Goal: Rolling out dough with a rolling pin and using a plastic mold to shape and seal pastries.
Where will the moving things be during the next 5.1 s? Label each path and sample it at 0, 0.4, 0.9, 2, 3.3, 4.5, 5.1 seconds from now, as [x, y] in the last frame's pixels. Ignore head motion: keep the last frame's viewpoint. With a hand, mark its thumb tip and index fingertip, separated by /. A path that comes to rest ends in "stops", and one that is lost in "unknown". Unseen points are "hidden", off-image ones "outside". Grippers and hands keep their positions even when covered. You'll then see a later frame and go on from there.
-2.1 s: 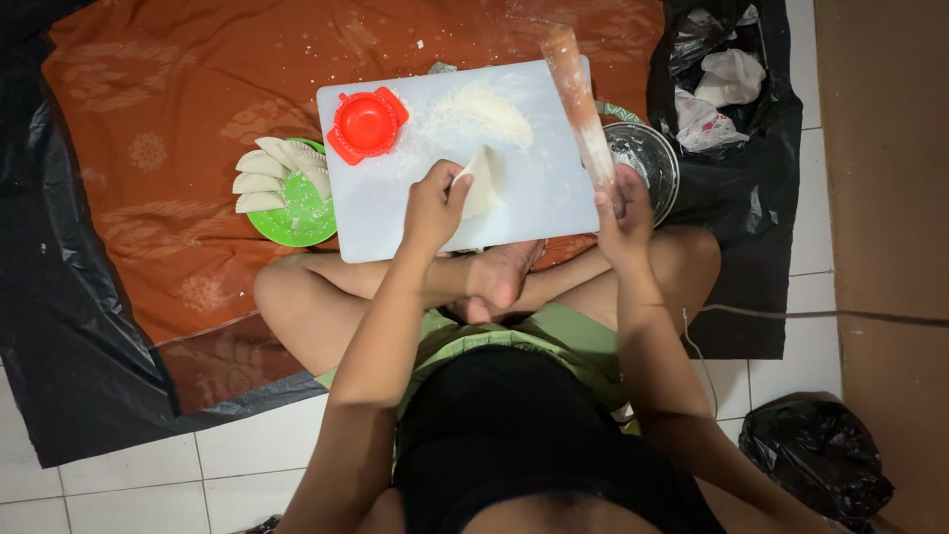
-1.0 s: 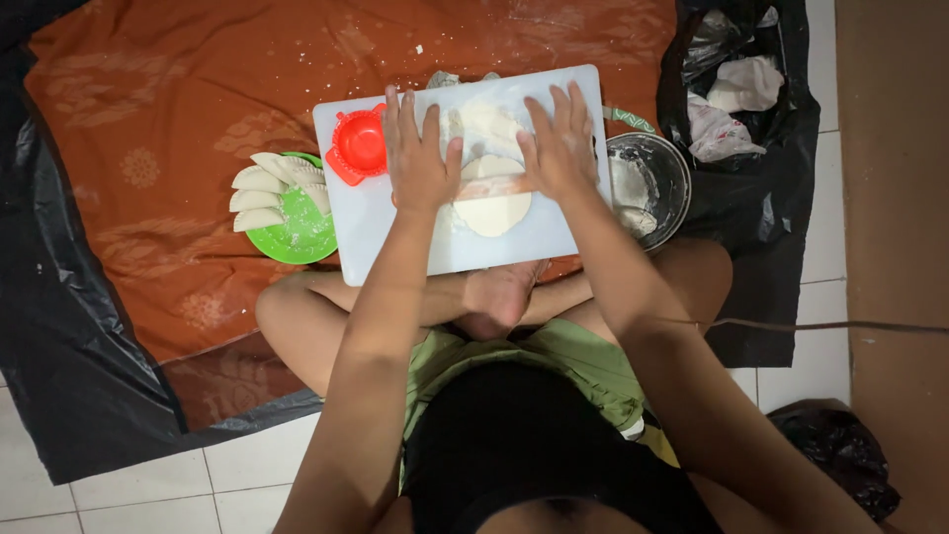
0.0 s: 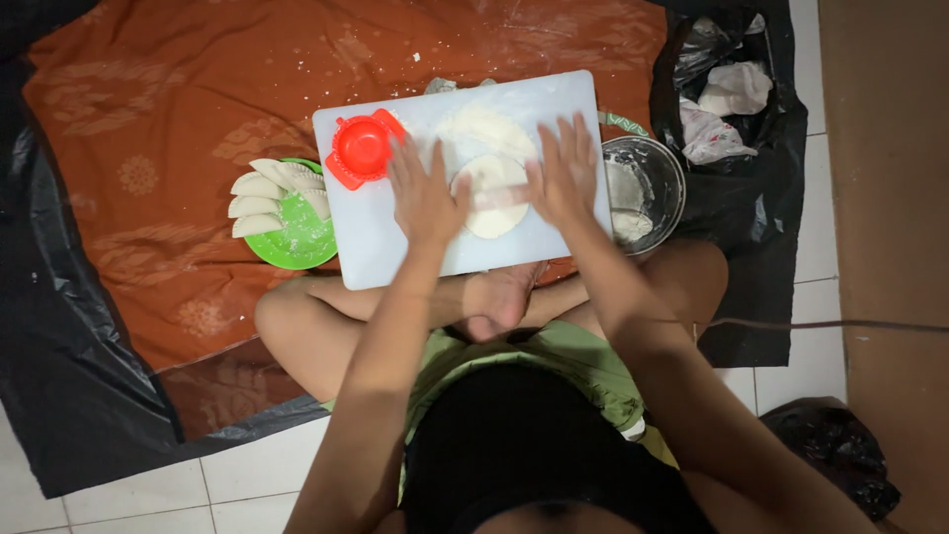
wooden rolling pin: [495, 197] [508, 225] [549, 146] [494, 206] [507, 124] stops
red plastic pastry mold: [363, 148] [363, 148] [363, 148] [363, 148] [363, 148] [431, 180] [491, 207]
white dough pastry wrapper: [491, 196] [491, 196] [488, 181] [483, 194] [492, 189] [564, 212] [488, 204]
left hand: [469, 176]/[438, 144] [479, 246]/[466, 216] [497, 212]/[505, 190] [471, 191]/[442, 158] [492, 198]/[475, 165] [432, 203]/[405, 182] [456, 189]/[454, 180]
right hand: [529, 160]/[539, 127] [546, 233]/[547, 210] [578, 210]/[586, 184] [517, 203]/[514, 171] [543, 153]/[544, 130] [636, 187]/[579, 172] [533, 199]/[535, 168]

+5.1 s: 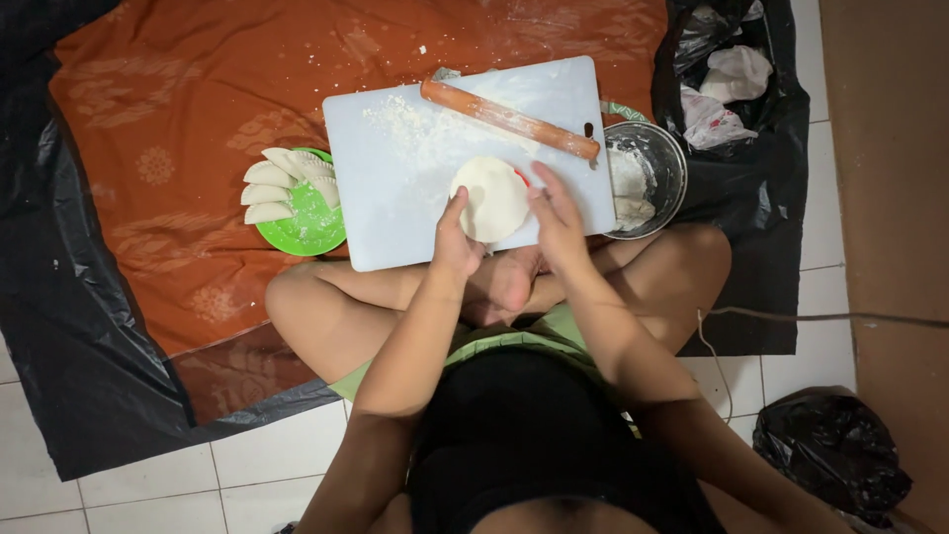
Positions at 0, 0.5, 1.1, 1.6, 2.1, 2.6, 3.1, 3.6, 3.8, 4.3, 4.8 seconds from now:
red plastic pastry mold: [494, 202] [500, 203] [495, 202] [500, 202] [503, 220] [518, 214] [521, 223] [528, 218] [529, 217] [521, 216] [514, 212]
white dough pastry wrapper: [491, 199] [500, 200] [496, 197] [499, 196] [505, 214] [518, 213] [521, 226] [528, 221] [529, 219] [521, 218] [514, 210]
left hand: [460, 185]/[460, 177] [476, 203]/[471, 188] [463, 210]/[454, 198] [454, 211]/[448, 209] [495, 224]/[473, 210] [508, 215]/[491, 192] [514, 214]/[504, 194] [526, 197]/[514, 187] [515, 200]/[506, 192] [510, 195]/[505, 192] [507, 200]/[492, 187]
right hand: [535, 193]/[538, 162] [522, 206]/[537, 176] [532, 203]/[533, 185] [498, 255]/[485, 211] [505, 254]/[495, 246] [527, 212]/[540, 165] [524, 208]/[527, 190] [546, 216]/[545, 174] [541, 200]/[545, 181] [535, 207]/[541, 161] [527, 218]/[553, 158]

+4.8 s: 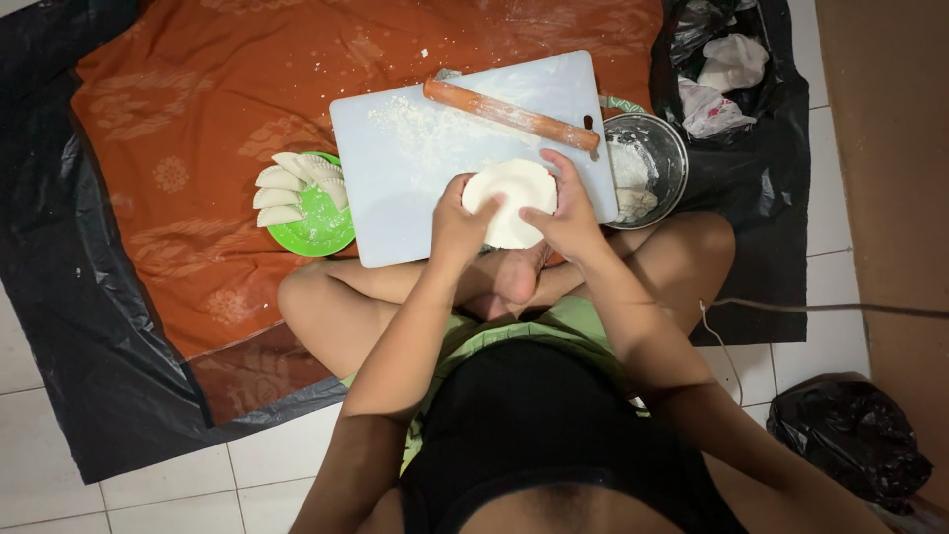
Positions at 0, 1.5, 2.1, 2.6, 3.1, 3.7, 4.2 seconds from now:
red plastic pastry mold: [509, 205] [518, 212] [520, 218] [522, 203] [528, 208] [516, 193] [513, 193]
white dough pastry wrapper: [509, 203] [517, 213] [520, 220] [522, 205] [527, 211] [516, 193] [513, 194]
left hand: [501, 194]/[486, 181] [508, 189]/[500, 195] [512, 197]/[502, 194] [505, 189]/[495, 179] [510, 190]/[501, 179] [511, 198]/[489, 179] [515, 210]/[485, 174]
right hand: [522, 212]/[546, 151] [529, 198]/[527, 173] [524, 199]/[535, 193] [535, 186]/[540, 169] [530, 188]/[546, 162] [520, 213]/[544, 155] [521, 222]/[539, 155]

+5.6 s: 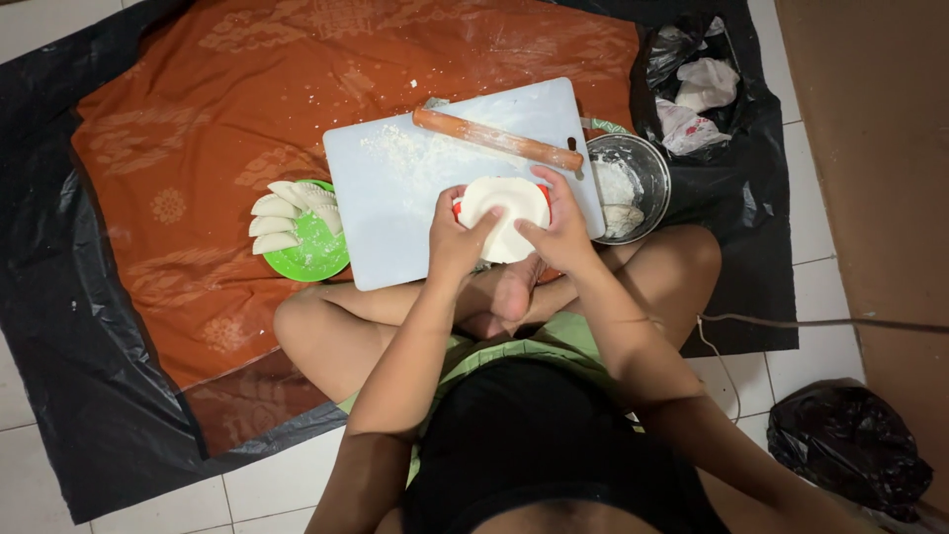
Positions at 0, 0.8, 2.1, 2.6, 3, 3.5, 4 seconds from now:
red plastic pastry mold: [503, 215] [523, 215] [512, 217] [488, 171] [435, 179] [499, 216] [521, 209]
white dough pastry wrapper: [503, 217] [524, 200] [514, 207] hidden hidden hidden [528, 211]
strip of trimmed dough: hidden hidden [513, 199] [524, 186] [519, 167] [535, 183] [535, 183]
left hand: [500, 208]/[472, 190] [532, 236]/[508, 188] [509, 228]/[510, 211] [484, 169]/[470, 154] [417, 165]/[416, 158] [482, 197]/[480, 176] [483, 216]/[470, 198]
right hand: [520, 225]/[537, 167] [566, 201]/[545, 154] [515, 220]/[522, 171] [523, 178]/[522, 162] [530, 186]/[524, 182] [523, 207]/[520, 205] [553, 199]/[556, 206]

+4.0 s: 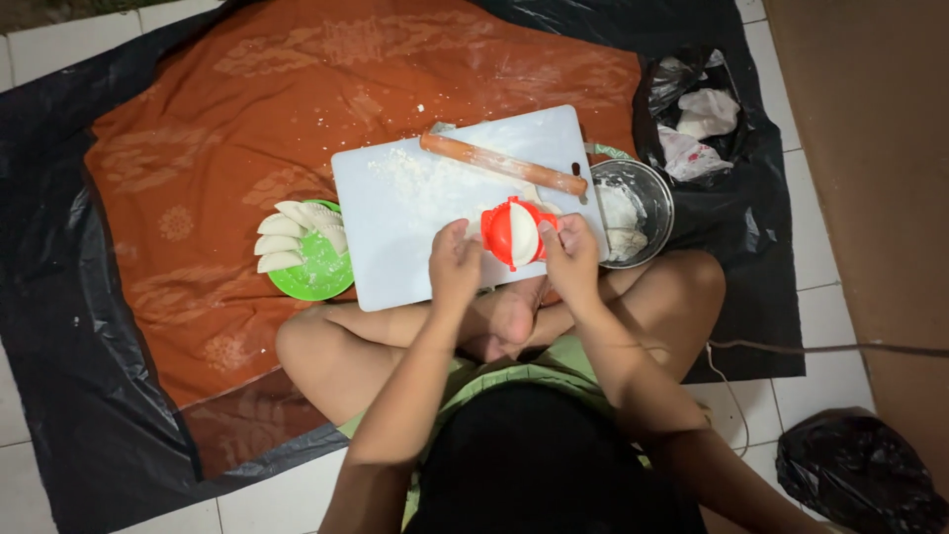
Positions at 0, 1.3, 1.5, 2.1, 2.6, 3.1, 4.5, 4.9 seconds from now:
red plastic pastry mold: [516, 233] [480, 249] [484, 246] [486, 254] [456, 280] [367, 210] [376, 209] [376, 209]
white dough pastry wrapper: [523, 234] [333, 247] [317, 249] [329, 259] [316, 263] [316, 263] hidden hidden
strip of trimmed dough: [535, 197] [535, 197] [535, 197] [535, 197] [535, 197] [510, 225] [468, 226] [469, 227]
lump of white dough: [626, 243] [626, 243] [626, 243] [626, 243] [626, 243] [626, 243] [593, 225] [600, 214]
left hand: [479, 239]/[466, 221] [347, 249]/[333, 240] [330, 235]/[311, 234] [340, 260]/[327, 251] [449, 279]/[448, 252] [368, 220]/[323, 214] [483, 218]/[478, 208] [480, 219]/[476, 210]
right hand: [548, 223]/[551, 230] [504, 244]/[507, 241] [509, 242]/[511, 239] [515, 248]/[516, 248] [481, 261]/[478, 256] [521, 251]/[514, 222] [587, 224]/[593, 207] [592, 220]/[618, 196]

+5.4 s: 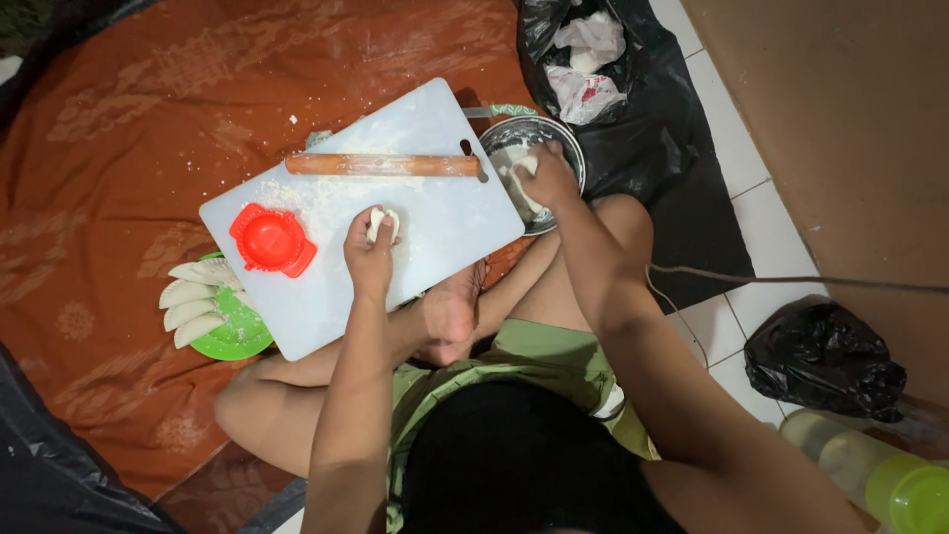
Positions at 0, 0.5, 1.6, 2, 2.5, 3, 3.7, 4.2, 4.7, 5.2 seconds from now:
lump of white dough: [525, 169] [522, 160] [512, 157] [546, 160] [534, 170] [528, 164] [532, 166] [524, 182] [510, 163] [520, 169]
right hand: [516, 167]/[530, 154] [528, 161]/[533, 148] [513, 152]/[519, 147] [507, 165]/[504, 152] [529, 145]/[520, 134] [518, 156]/[523, 151] [531, 149]/[530, 143] [549, 122]/[540, 158] [511, 175]/[512, 164] [524, 159]/[522, 158]

